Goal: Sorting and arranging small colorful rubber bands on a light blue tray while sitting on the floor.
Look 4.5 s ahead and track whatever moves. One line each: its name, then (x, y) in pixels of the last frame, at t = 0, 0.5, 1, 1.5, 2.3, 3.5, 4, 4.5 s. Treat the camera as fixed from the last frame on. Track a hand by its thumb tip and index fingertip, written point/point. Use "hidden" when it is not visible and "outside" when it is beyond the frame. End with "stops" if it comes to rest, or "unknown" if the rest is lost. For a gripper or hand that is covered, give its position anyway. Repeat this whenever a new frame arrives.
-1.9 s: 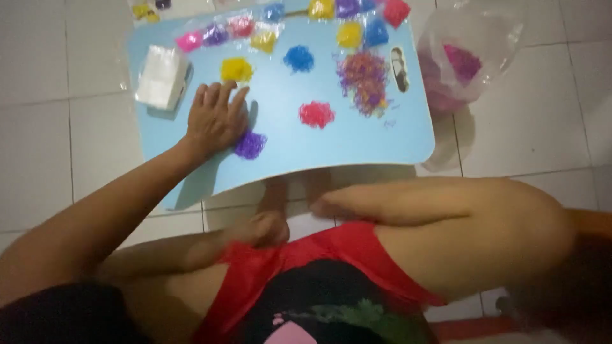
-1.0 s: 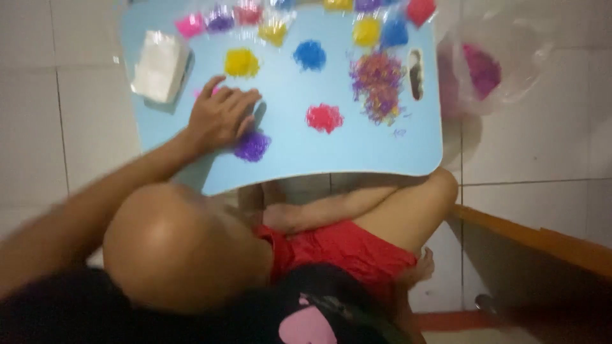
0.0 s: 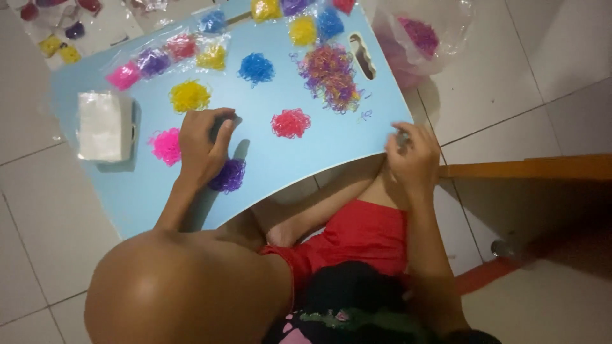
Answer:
left hand: (228, 120)/(234, 112) (245, 128)/(237, 118) (251, 114)/(235, 127) (250, 119)/(239, 124) (249, 121)/(239, 123) stops
right hand: (394, 133)/(392, 128) (370, 93)/(367, 85) (362, 87)/(361, 83) (371, 88)/(366, 87) (367, 93)/(368, 89) (268, 135)/(273, 104) (296, 124)/(295, 114) (338, 79)/(338, 71)

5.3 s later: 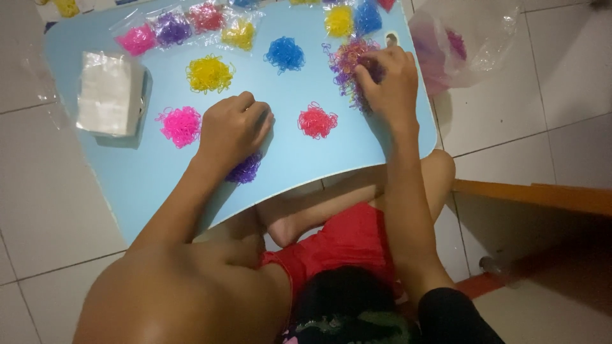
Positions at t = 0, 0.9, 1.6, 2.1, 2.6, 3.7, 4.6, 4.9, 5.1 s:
small red rubber band: hidden hidden (356, 73) (321, 113) hidden hidden hidden hidden hidden
small purple rubber band: hidden hidden hidden hidden hidden hidden (346, 124) (312, 123) (289, 127)
left hand: (269, 113)/(260, 115) (268, 113)/(259, 115) (268, 114)/(259, 116) (265, 113)/(263, 111) (265, 110)/(264, 109) (263, 109)/(263, 109) (261, 110)/(264, 107) (279, 122)/(280, 109) (285, 129)/(287, 120)
right hand: (357, 68)/(363, 57) (369, 66)/(367, 62) (358, 77)/(360, 73) (323, 113)/(324, 114) (292, 129)/(297, 109) (371, 114)/(374, 111) (352, 123)/(351, 126) (315, 124)/(318, 123) (290, 128)/(294, 125)

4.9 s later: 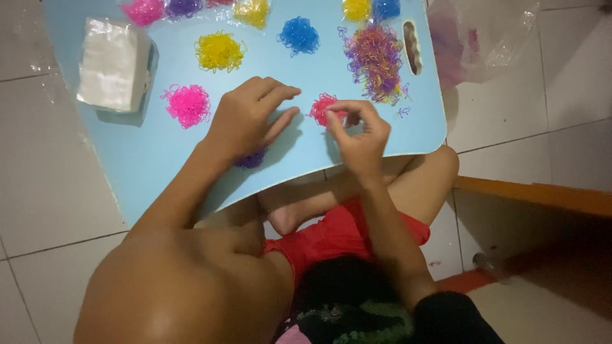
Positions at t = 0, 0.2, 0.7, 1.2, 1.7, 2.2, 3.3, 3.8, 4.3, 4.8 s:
small purple rubber band: (326, 109) (303, 111) (305, 113) (302, 115) (300, 114) (267, 119) hidden hidden hidden hidden
left hand: (293, 106)/(294, 93) (299, 113)/(302, 104) (299, 114)/(301, 111) (298, 110)/(299, 111) (297, 114)/(294, 116) (271, 115)/(262, 113) (290, 129)/(285, 117) stops
right hand: (329, 110)/(333, 109) (304, 113)/(308, 110) (305, 112)/(312, 108) (299, 117)/(307, 111) (302, 115)/(301, 113) (361, 89)/(357, 92) (388, 78)/(384, 75) (400, 56)/(398, 45) (386, 46)/(389, 39) (386, 41)/(390, 41)

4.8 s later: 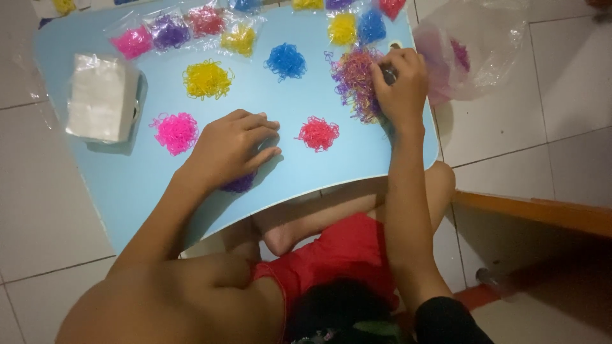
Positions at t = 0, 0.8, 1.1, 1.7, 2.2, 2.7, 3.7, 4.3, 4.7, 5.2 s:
small pink rubber band: hidden (332, 101) (286, 135) (273, 132) (267, 128) hidden hidden hidden hidden hidden
left hand: (276, 151)/(275, 137) (276, 143)/(276, 122) (278, 136)/(280, 138) (267, 130)/(269, 130) (263, 125)/(265, 124) (166, 128)/(173, 126) (198, 120)/(195, 120) stops
right hand: (373, 63)/(378, 63) (333, 98)/(333, 102) (290, 138)/(283, 139) (296, 147)/(275, 132) (301, 152)/(271, 127) (265, 169)/(257, 150) (266, 174)/(260, 167) (350, 113)/(357, 110) (354, 111)/(356, 109) (348, 106)/(350, 105)

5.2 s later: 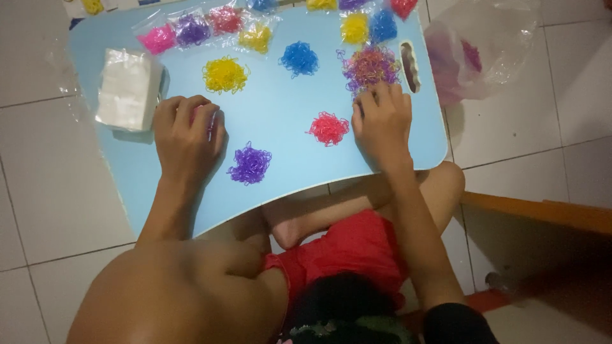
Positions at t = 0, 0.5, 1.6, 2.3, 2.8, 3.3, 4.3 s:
small yellow rubber band: (356, 101) (352, 103) (238, 76) hidden hidden hidden hidden
right hand: (357, 102)/(359, 102) (356, 101)/(356, 100) (243, 84)/(238, 71) (367, 104)/(364, 98) (364, 95)/(365, 93) (383, 122)/(387, 115) (400, 117)/(409, 108)

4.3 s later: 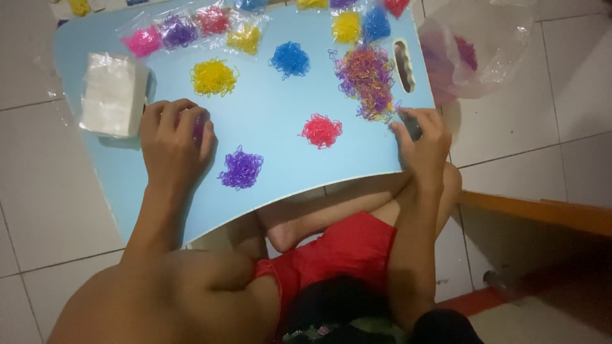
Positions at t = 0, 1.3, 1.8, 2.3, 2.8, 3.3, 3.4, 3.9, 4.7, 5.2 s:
small blue rubber band: hidden hidden hidden (377, 100) (348, 90) hidden hidden hidden hidden hidden
left hand: (209, 118)/(203, 114) (241, 86)/(232, 80) (273, 119)/(273, 108) (300, 120)/(304, 111) (349, 100)/(345, 92) (293, 48)/(284, 57) (295, 46)/(286, 53) (335, 141)/(334, 116) (312, 154)/(343, 119) (335, 148)/(355, 123)
right hand: (394, 119)/(403, 110) (399, 118)/(398, 116) (400, 117)/(396, 115) (379, 104)/(378, 99) (347, 96)/(354, 83) (373, 116)/(369, 112) (379, 123)/(374, 117) (375, 124)/(373, 123) (342, 129)/(340, 119) (364, 126)/(365, 113)

